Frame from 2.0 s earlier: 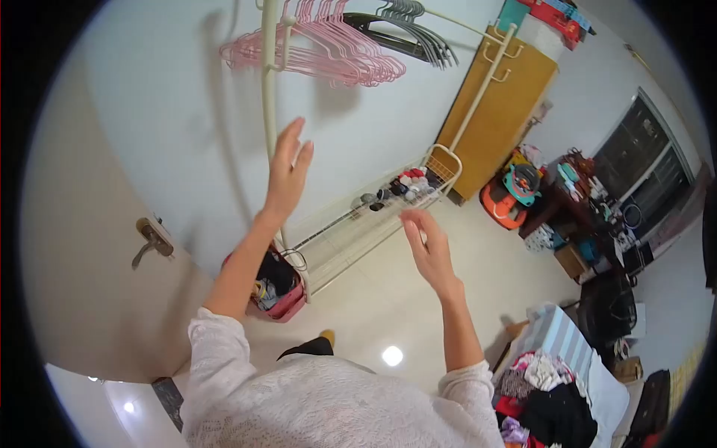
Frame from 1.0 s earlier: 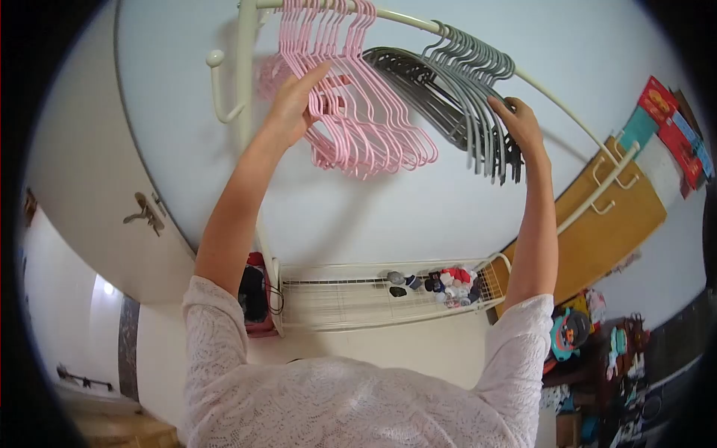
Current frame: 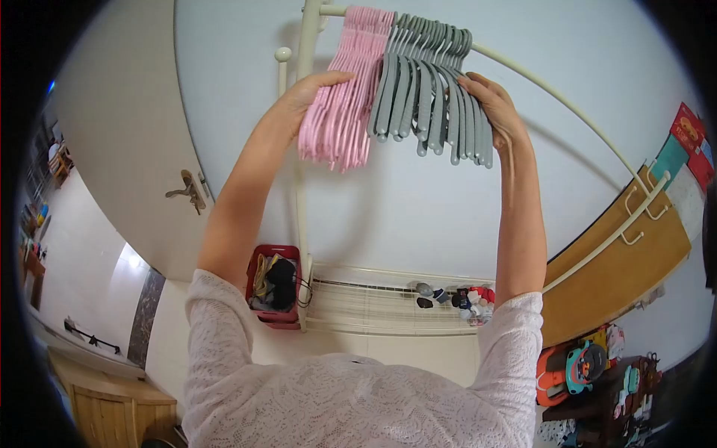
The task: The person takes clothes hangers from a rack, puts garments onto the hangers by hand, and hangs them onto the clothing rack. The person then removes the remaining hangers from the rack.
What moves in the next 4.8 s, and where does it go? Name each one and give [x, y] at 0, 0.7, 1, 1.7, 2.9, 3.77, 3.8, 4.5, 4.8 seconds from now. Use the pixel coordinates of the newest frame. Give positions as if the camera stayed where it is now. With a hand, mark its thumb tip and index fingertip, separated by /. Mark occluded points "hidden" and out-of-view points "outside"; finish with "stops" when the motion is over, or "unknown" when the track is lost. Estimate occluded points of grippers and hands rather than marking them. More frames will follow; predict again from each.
pink hanger: hidden [304, 101] [309, 84] [317, 243] outside hidden hidden hidden hidden
left hand: [351, 75]/[363, 82] [331, 68]/[303, 108] [327, 66]/[294, 99] [336, 260]/[322, 284] outside unknown
right hand: [460, 77]/[452, 83] [474, 78]/[479, 76] [477, 77]/[492, 65] [320, 233]/[303, 148] outside unknown

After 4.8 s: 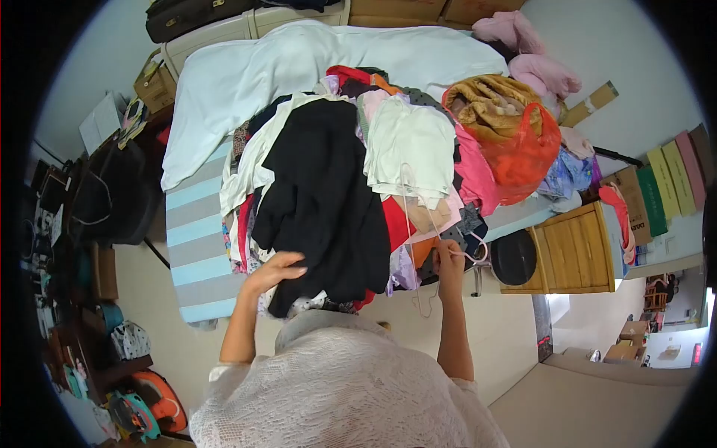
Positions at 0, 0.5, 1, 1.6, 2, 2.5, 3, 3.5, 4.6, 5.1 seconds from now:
pink hanger: [426, 241] [409, 236] [393, 220] [332, 194] [316, 173] [264, 169] [258, 191] [292, 199] [284, 204] [289, 216]
black buttoned jacket: [319, 207] [310, 206] [318, 211] [305, 226] [292, 231] [277, 229] [283, 228] [313, 238] [305, 241] [304, 242]
left hand: [301, 270]/[303, 264] [328, 233]/[327, 214] [298, 155]/[303, 160] [286, 193]/[293, 178] [268, 184]/[251, 155] [208, 172]/[204, 171] [192, 188]/[195, 201] [246, 186]/[243, 202] [257, 211]/[252, 201] [227, 212]/[239, 211]
right hand: [442, 241]/[439, 249] [421, 230]/[419, 238] [416, 220]/[414, 231] [327, 163]/[329, 173] [314, 150]/[318, 159] [361, 193]/[373, 190] [334, 178]/[325, 172] [369, 161]/[373, 161] [348, 176]/[339, 174] [355, 192]/[346, 193]

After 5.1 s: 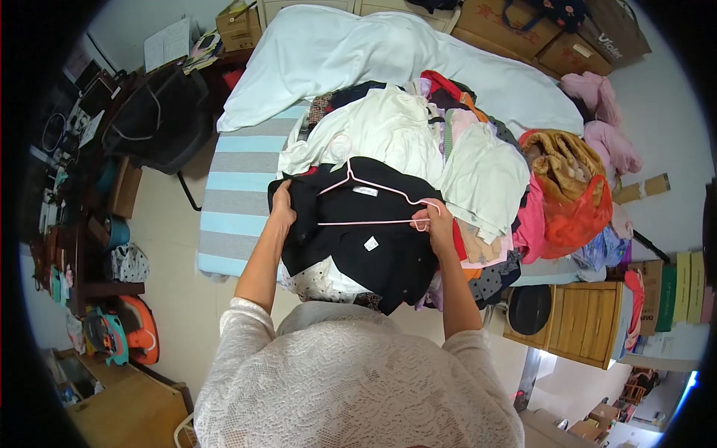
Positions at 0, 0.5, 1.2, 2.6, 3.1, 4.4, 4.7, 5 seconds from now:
pink hanger: [356, 204] [352, 210] [350, 225] [481, 199] [541, 293] [541, 348] [527, 413] outside
black buttoned jacket: [358, 233] [359, 230] [358, 230] [462, 299] [486, 343] [495, 364] [480, 417] outside
left hand: [290, 177]/[302, 180] [311, 201]/[309, 200] [329, 221]/[324, 207] [417, 180]/[395, 176] [503, 280]/[497, 271] [537, 281]/[540, 271] [553, 363]/[560, 355] [535, 446]/[544, 443]
right hand: [430, 204]/[420, 201] [426, 211]/[415, 208] [440, 215]/[436, 210] [530, 313]/[549, 305] [588, 309]/[600, 293] [552, 400]/[558, 394] outside outside

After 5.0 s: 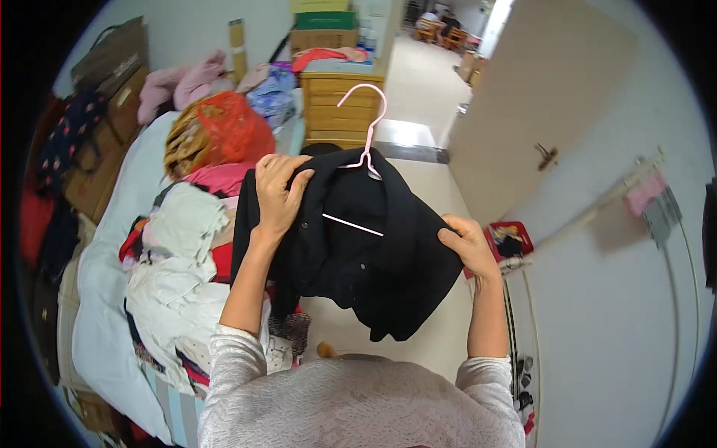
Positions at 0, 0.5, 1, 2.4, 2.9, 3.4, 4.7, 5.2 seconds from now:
pink hanger: [361, 193] [539, 284] [610, 349] hidden hidden hidden hidden hidden
black buttoned jacket: [353, 241] [483, 288] [542, 363] outside outside outside outside outside
left hand: [310, 169]/[307, 161] [511, 252]/[512, 217] [587, 372]/[606, 320] unknown
right hand: [436, 232]/[432, 238] [557, 324]/[550, 318] [596, 392]/[590, 387] unknown

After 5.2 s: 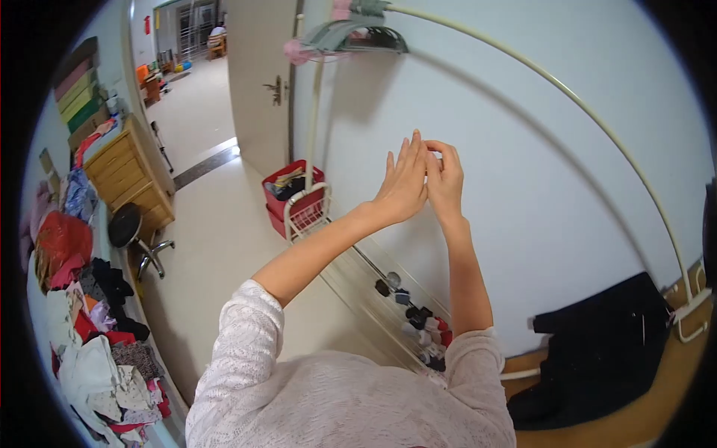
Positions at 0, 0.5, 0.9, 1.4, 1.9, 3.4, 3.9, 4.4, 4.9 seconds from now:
pink hanger: hidden hidden hidden [296, 47] [303, 41] [217, 146] [111, 241] [79, 323] [65, 319]
left hand: [426, 181]/[420, 141] [308, 129]/[295, 103] [285, 73]/[274, 60] [289, 44]/[295, 48] [298, 38]/[300, 46] [226, 196]/[221, 196] [129, 267]/[128, 267] [88, 344]/[88, 345] [76, 368]/[71, 373]
right hand: [430, 153]/[427, 145] [309, 103]/[308, 100] [310, 68]/[309, 65] [315, 56]/[316, 59] [314, 58]/[317, 58] [209, 124]/[207, 129] [105, 216]/[109, 237] [66, 302]/[74, 315] [55, 306]/[62, 318]

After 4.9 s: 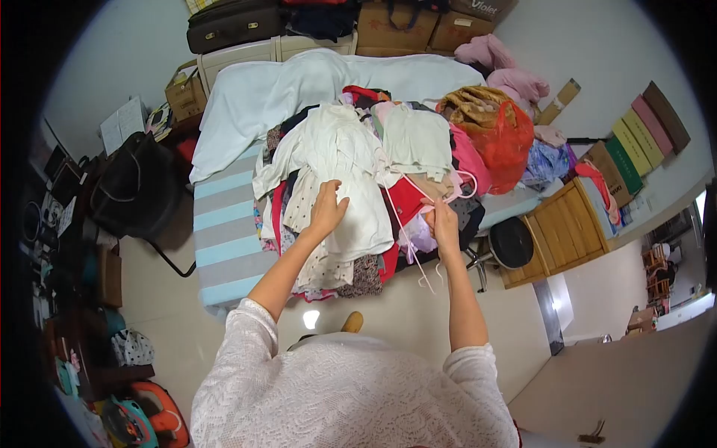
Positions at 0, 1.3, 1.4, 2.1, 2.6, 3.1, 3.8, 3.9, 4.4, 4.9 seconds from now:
pink hanger: [419, 215] [400, 170] [395, 172] [376, 160] [335, 151] [347, 103] [355, 78] [348, 75] [326, 67] [331, 81]
white blouse: [336, 174] [339, 173] [338, 185] [335, 188] [318, 178] [327, 151] [341, 139] [337, 137] [327, 134] [341, 143]
left hand: [346, 201]/[339, 183] [358, 241]/[360, 239] [353, 254]/[354, 253] [315, 144]/[311, 147] [342, 181]/[340, 175] [320, 106]/[314, 105] [343, 56]/[340, 62] [337, 54]/[332, 64] [312, 43]/[310, 57] [322, 57]/[315, 68]
right hand: [440, 198]/[421, 203] [412, 166]/[405, 167] [410, 165]/[402, 169] [379, 148]/[377, 153] [344, 145]/[340, 153] [364, 100]/[360, 110] [410, 125]/[414, 120] [384, 152]/[385, 145] [377, 138]/[374, 135] [420, 163]/[427, 155]

